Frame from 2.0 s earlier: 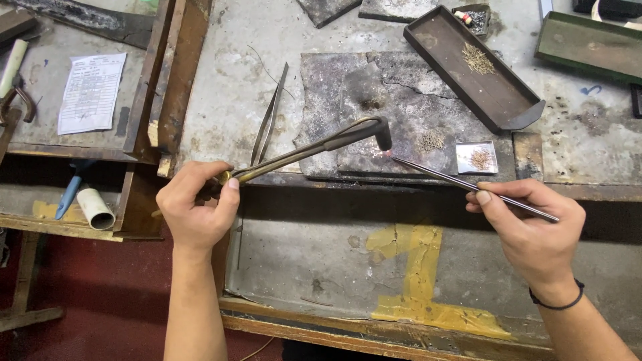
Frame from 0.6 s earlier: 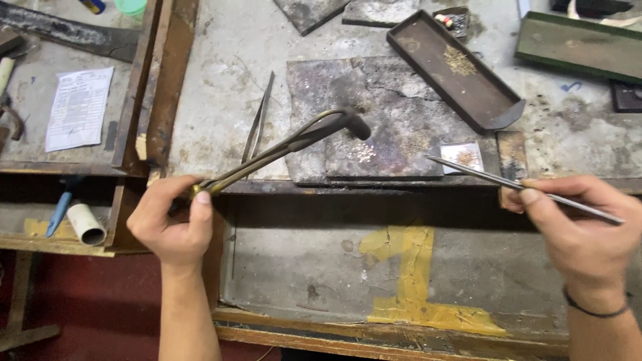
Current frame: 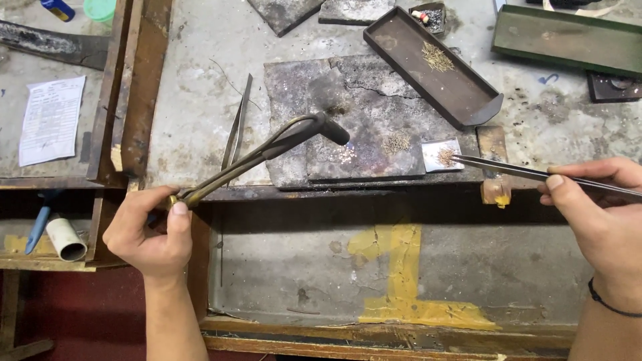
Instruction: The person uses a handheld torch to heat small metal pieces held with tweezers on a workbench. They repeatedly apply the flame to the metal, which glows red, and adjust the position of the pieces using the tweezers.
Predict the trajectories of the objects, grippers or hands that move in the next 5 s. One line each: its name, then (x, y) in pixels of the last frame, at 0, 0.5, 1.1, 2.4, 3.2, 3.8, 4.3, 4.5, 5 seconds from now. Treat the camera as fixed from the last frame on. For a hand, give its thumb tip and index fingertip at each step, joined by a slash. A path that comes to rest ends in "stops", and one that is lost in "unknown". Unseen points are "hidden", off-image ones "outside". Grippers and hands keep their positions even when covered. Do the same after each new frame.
brass gas torch with dark nozzle: (246, 163) (261, 166) (264, 163) (267, 165) stops
long shiny steel tweezers: (555, 178) (494, 182) (479, 179) (480, 183) (435, 190) stops
left hand: (178, 201)/(173, 189) (187, 199)/(185, 191) (191, 198)/(188, 190) stops
right hand: (556, 175)/(562, 174) (486, 186)/(495, 171) (468, 180)/(481, 177) (464, 183)/(473, 179) (426, 189)/(435, 191) stops

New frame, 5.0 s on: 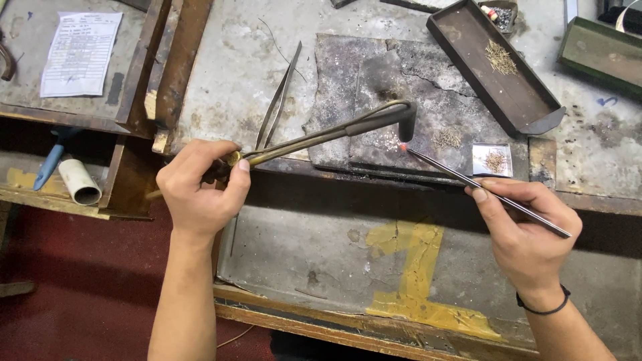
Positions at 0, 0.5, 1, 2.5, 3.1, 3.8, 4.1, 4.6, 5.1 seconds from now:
brass gas torch with dark nozzle: (322, 138) (305, 126) (301, 128) (310, 133) (318, 133) (309, 120) (310, 122) (314, 131) (314, 132)
long shiny steel tweezers: (488, 193) (534, 196) (608, 201) (526, 199) (497, 198) (475, 185) (474, 184) (513, 192) (493, 194)
left hand: (239, 158)/(235, 149) (221, 157)/(218, 147) (224, 156)/(220, 146) (227, 159)/(223, 149) (234, 157)/(231, 148) (226, 155)/(222, 145) (228, 155)/(225, 146) stops
right hand: (478, 187)/(489, 189) (519, 190)/(530, 193) (598, 194)/(613, 197) (514, 195)/(526, 192) (487, 192)/(499, 190) (469, 183)/(478, 178) (468, 181)/(478, 178) (501, 187)/(514, 183) (483, 192)/(495, 183)

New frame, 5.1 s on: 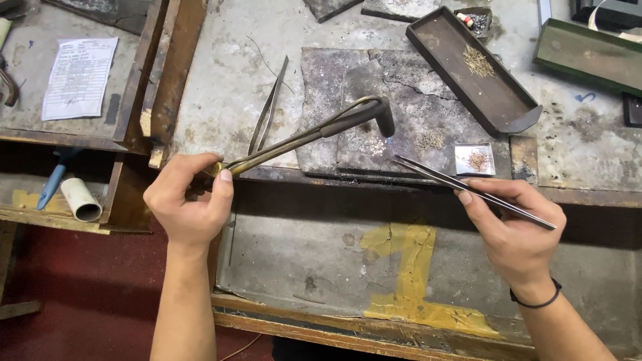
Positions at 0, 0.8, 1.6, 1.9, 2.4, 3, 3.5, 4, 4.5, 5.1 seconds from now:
brass gas torch with dark nozzle: (299, 141) (300, 143) (308, 153) (310, 153) (309, 152) (297, 141) (291, 140) (292, 143) stops
long shiny steel tweezers: (473, 192) (479, 181) (488, 191) (487, 190) (484, 189) (485, 188) (581, 189) (579, 186) (504, 201) (494, 203)
right hand: (464, 191)/(474, 182) (473, 178)/(481, 173) (479, 188)/(484, 186) (477, 186)/(483, 184) (476, 184)/(481, 183) (476, 185)/(482, 183) (584, 181)/(597, 184) (570, 181)/(581, 181) (496, 197)/(509, 192) (486, 198)/(496, 194)

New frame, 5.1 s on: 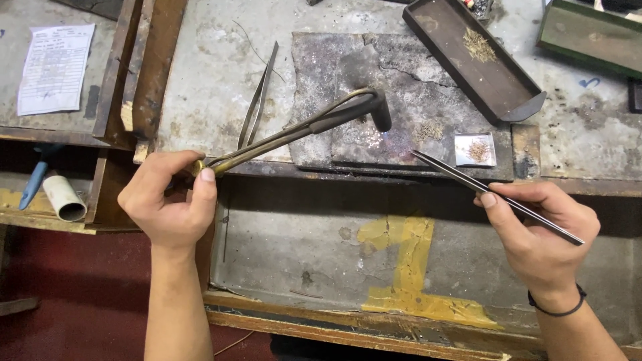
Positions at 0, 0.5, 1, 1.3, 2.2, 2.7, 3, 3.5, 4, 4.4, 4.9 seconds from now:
brass gas torch with dark nozzle: (288, 137) (286, 136) (283, 128) (294, 129) (299, 132) (294, 128) (298, 132) (276, 123) stops
long shiny steel tweezers: (497, 197) (502, 192) (475, 190) (460, 190) (456, 189) (453, 187) (453, 187) (543, 195) (567, 197) (565, 194) (580, 191)
left hand: (204, 167)/(200, 158) (204, 168)/(199, 159) (204, 166)/(199, 157) (212, 164)/(208, 155) (219, 164)/(216, 155) (214, 163)/(209, 154) (218, 164)/(215, 155) (196, 163)/(192, 154) stops
right hand: (488, 191)/(498, 187) (488, 187)/(496, 185) (463, 193)/(474, 185) (450, 192)/(460, 186) (447, 190)/(456, 188) (444, 187)/(453, 186) (445, 188)/(453, 185) (520, 194)/(534, 190) (546, 191)/(556, 183) (546, 190)/(551, 180) (554, 188)/(564, 180)

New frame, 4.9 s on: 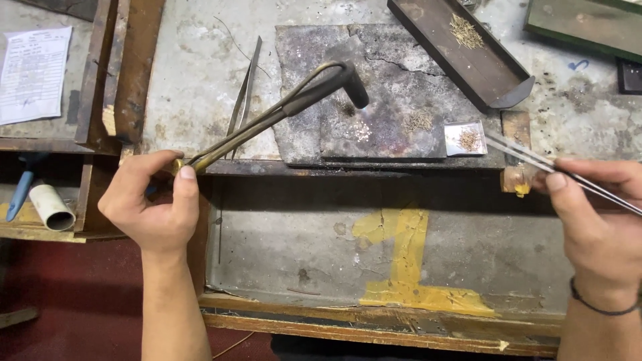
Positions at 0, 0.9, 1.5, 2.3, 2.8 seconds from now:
brass gas torch with dark nozzle: (264, 123) (267, 125) (276, 126) stops
long shiny steel tweezers: (570, 176) (503, 176) (464, 173) (456, 163) (451, 165)
left hand: (183, 167)/(178, 156) (184, 168)/(179, 159) (194, 165)/(190, 157) stops
right hand: (544, 174)/(553, 166) (492, 170)/(496, 168) (456, 173)/(461, 166) (447, 160)/(451, 157) (443, 160)/(450, 158)

